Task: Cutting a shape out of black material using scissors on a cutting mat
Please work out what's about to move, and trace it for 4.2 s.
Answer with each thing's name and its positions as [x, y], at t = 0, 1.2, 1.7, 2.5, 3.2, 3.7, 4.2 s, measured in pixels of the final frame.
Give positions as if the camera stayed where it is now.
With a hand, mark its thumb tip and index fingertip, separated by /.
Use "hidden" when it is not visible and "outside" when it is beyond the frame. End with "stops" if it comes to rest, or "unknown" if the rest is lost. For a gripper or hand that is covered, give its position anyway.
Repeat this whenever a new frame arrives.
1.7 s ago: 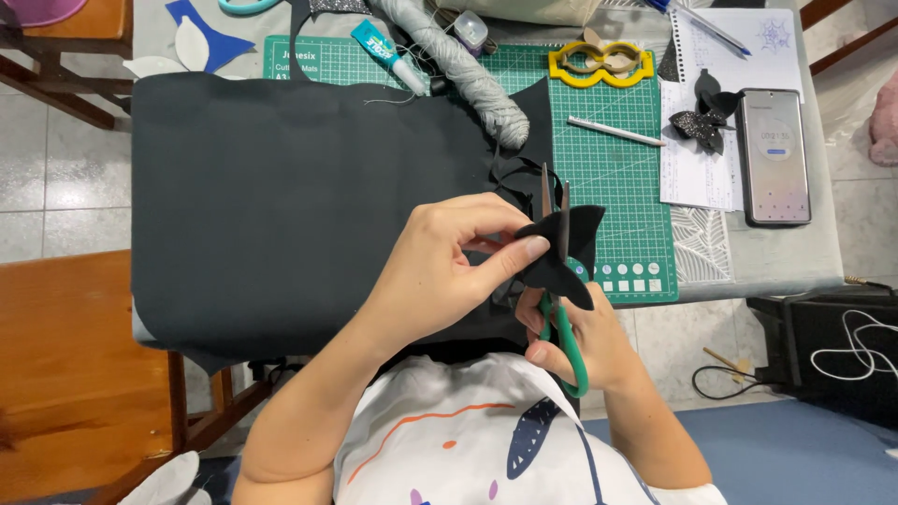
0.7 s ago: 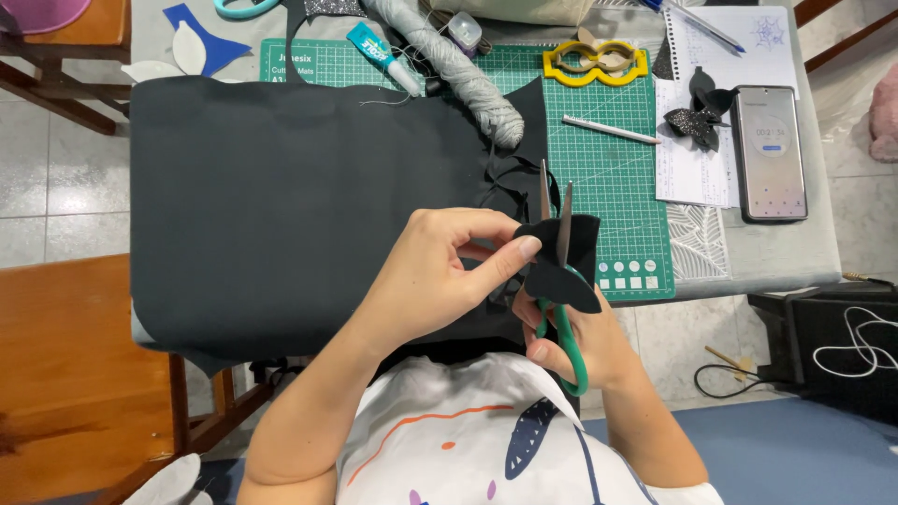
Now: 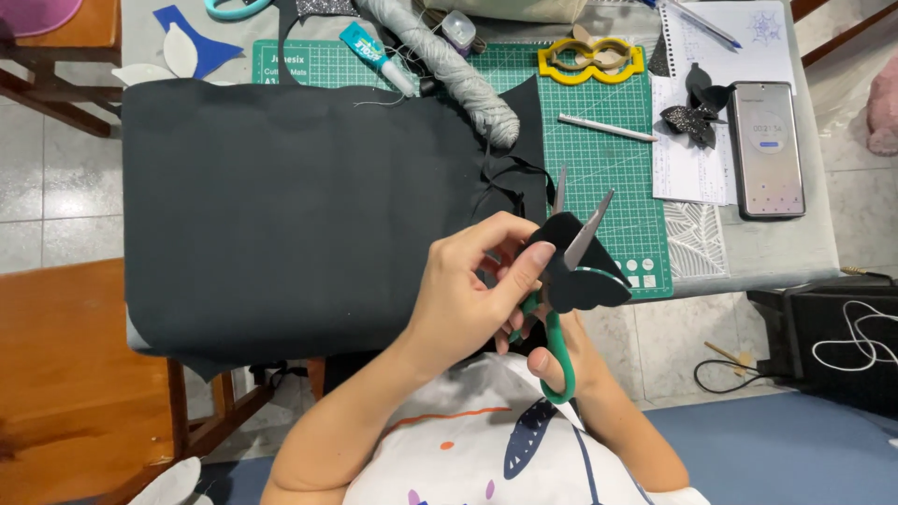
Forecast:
green-handled scissors: [558, 288] [555, 279] [561, 281] [564, 278] [579, 283] [624, 252] [642, 227]
black bow-shaped cutout: [570, 269] [567, 262] [562, 265] [556, 275] [555, 288] [496, 242] [362, 259]
left hand: [550, 256]/[550, 257] [547, 224]/[540, 231] [541, 227]/[534, 232] [545, 226]/[536, 235] [557, 242]/[552, 251] [492, 207]/[485, 196] [349, 235]/[341, 227]
right hand: [518, 366]/[497, 306] [519, 347]/[513, 327] [524, 347]/[517, 322] [524, 351]/[535, 335] [553, 345]/[561, 329] [600, 286]/[613, 278] [631, 291]/[643, 211]

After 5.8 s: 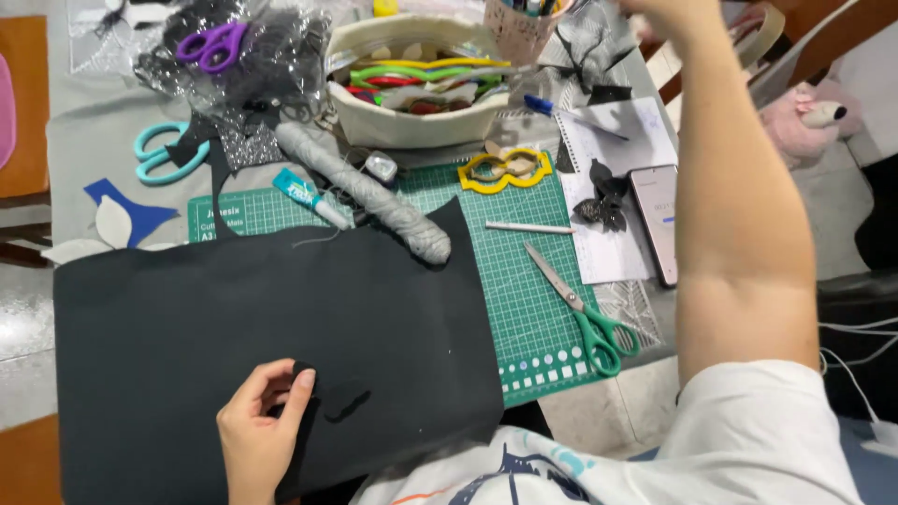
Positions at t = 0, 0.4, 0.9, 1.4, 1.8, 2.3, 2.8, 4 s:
black bow-shaped cutout: [326, 393] [407, 402] [597, 240] hidden hidden hidden hidden hidden
grey yarn skein: [365, 191] [365, 191] [365, 191] [365, 191] [346, 177] [215, 152] stops
left hand: [306, 374]/[298, 367] [390, 382]/[382, 382] [401, 418]/[408, 407] [337, 442]/[346, 434] [346, 434]/[349, 429] [336, 443]/[340, 439] [331, 452]/[337, 448] outside/[113, 339]
right hand: [602, 5]/outside [547, 293]/[516, 276] [601, 243]/[601, 234] [458, 245]/[463, 209] [384, 212]/[372, 186] [202, 170]/[199, 150] [322, 216]/[286, 218] [451, 305]/[458, 234]

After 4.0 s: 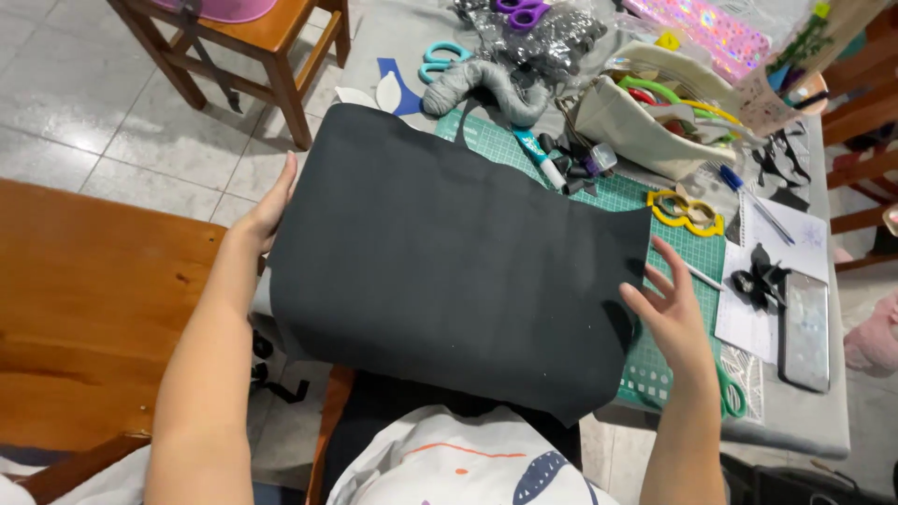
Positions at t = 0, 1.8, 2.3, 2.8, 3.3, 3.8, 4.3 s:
large black material sheet: [449, 267] [402, 287] [404, 327] [463, 310] stops
blue ballpoint pen: [756, 205] [756, 205] [756, 205] [756, 205] [756, 205] [763, 209] outside
right hand: [625, 292]/[658, 240] [660, 371]/[690, 322] [662, 386]/[680, 329] [707, 365]/[722, 328] [790, 362]/[889, 342] [775, 234]/[786, 228] [878, 279]/outside

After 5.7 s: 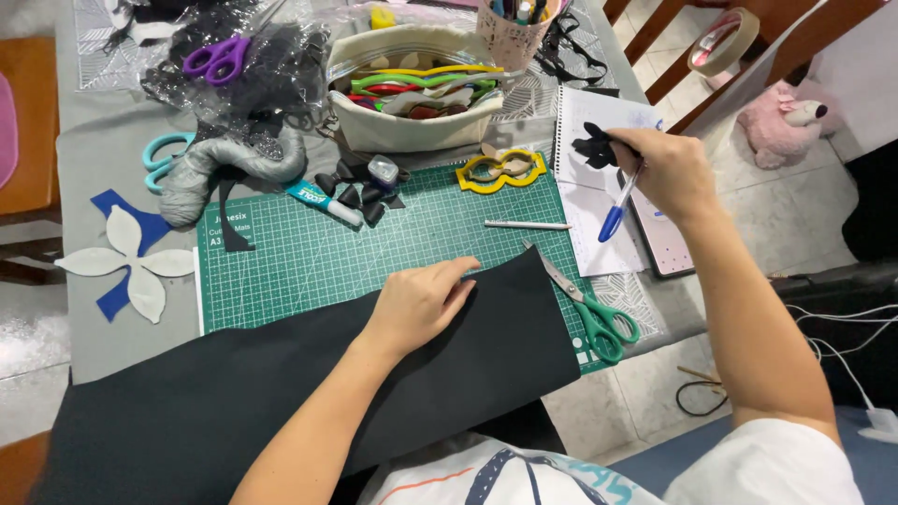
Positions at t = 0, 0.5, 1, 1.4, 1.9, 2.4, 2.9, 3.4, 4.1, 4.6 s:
blue ballpoint pen: [624, 196] [554, 173] [569, 209] [597, 243] [592, 255] [636, 236] [708, 214] [593, 109] [650, 120] [653, 130]
black glittery bow pieces: [595, 146] [514, 117] stops
left hand: [468, 283]/[479, 261] [467, 286]/[476, 266] [465, 284]/[475, 266] [466, 286]/[474, 268] [461, 286]/[471, 270] [467, 289]/[475, 275] [463, 283]/[470, 275] stops
right hand: [616, 144]/[608, 138] [543, 138]/[551, 112] [577, 187]/[575, 181] [600, 216]/[598, 215] [601, 228]/[595, 224] [607, 216]/[641, 189] [696, 173]/[667, 154] [601, 76]/[541, 93] [597, 117]/[603, 122] [597, 135]/[610, 138]

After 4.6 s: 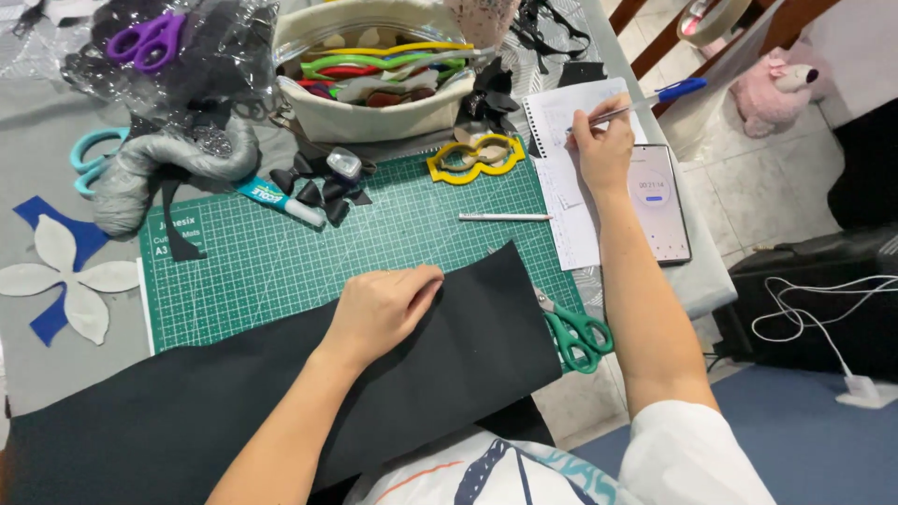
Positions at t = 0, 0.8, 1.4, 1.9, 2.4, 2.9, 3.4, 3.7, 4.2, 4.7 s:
blue ballpoint pen: [638, 105] [634, 104] [650, 117] [600, 65] [593, 100] hidden hidden hidden [582, 103] [582, 103]
green double-loop bow template: [369, 62] [369, 62] [369, 62] [369, 62] [369, 62] [369, 62] [365, 57] outside [436, 286] [429, 289]
left hand: [434, 288]/[439, 278] [433, 283]/[438, 277] [406, 250]/[367, 190] [380, 237]/[389, 219] [384, 237]/[398, 228] [383, 235]/[398, 233] [378, 236]/[394, 235] [375, 233]/[392, 232] [301, 198]/[311, 183] [374, 158]/[349, 113]
right hand: [579, 111]/[593, 115] [576, 111]/[591, 116] [586, 98]/[607, 99] [590, 113]/[600, 110] [577, 115]/[585, 113] [490, 41]/[478, 39] [410, 58]/[426, 44] outside [473, 268]/[466, 258] [437, 41]/[420, 58]

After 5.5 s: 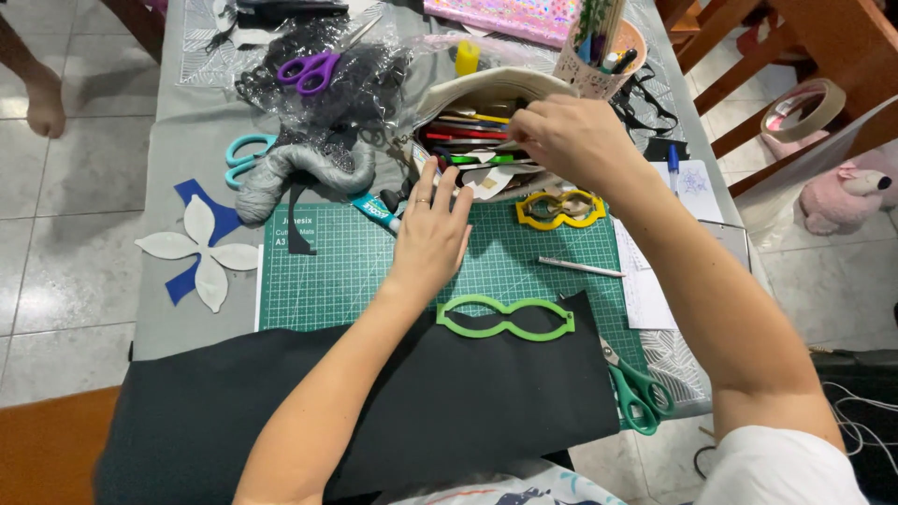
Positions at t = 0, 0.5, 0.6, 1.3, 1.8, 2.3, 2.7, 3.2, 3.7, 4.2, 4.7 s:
green-handled scissors: [630, 382] [630, 382] [630, 382] [630, 382] [630, 382] [630, 382] [630, 382] [630, 382] [634, 393] [665, 367] [694, 348]
green bow-tail template: [481, 159] [481, 159] [481, 159] [481, 159] [487, 159] [500, 125] [550, 88] [503, 263] stops
left hand: [466, 224]/[466, 193] [465, 236]/[472, 212] [466, 237]/[472, 210] [465, 228]/[466, 216] [470, 226]/[475, 196] [477, 217]/[473, 158] [465, 230]/[465, 174] [437, 432]/[450, 408] [384, 459]/[388, 435] [371, 445]/[372, 424] [360, 371]/[328, 325]
right hand: [519, 140]/[518, 133] [521, 133]/[518, 120] [529, 145]/[539, 153] [517, 144]/[511, 147] [508, 139]/[510, 143] [527, 109]/[536, 102] [598, 73]/[606, 68] [534, 253]/[539, 253] [629, 412]/[635, 384] [664, 398]/[682, 372] [635, 354]/[649, 337]

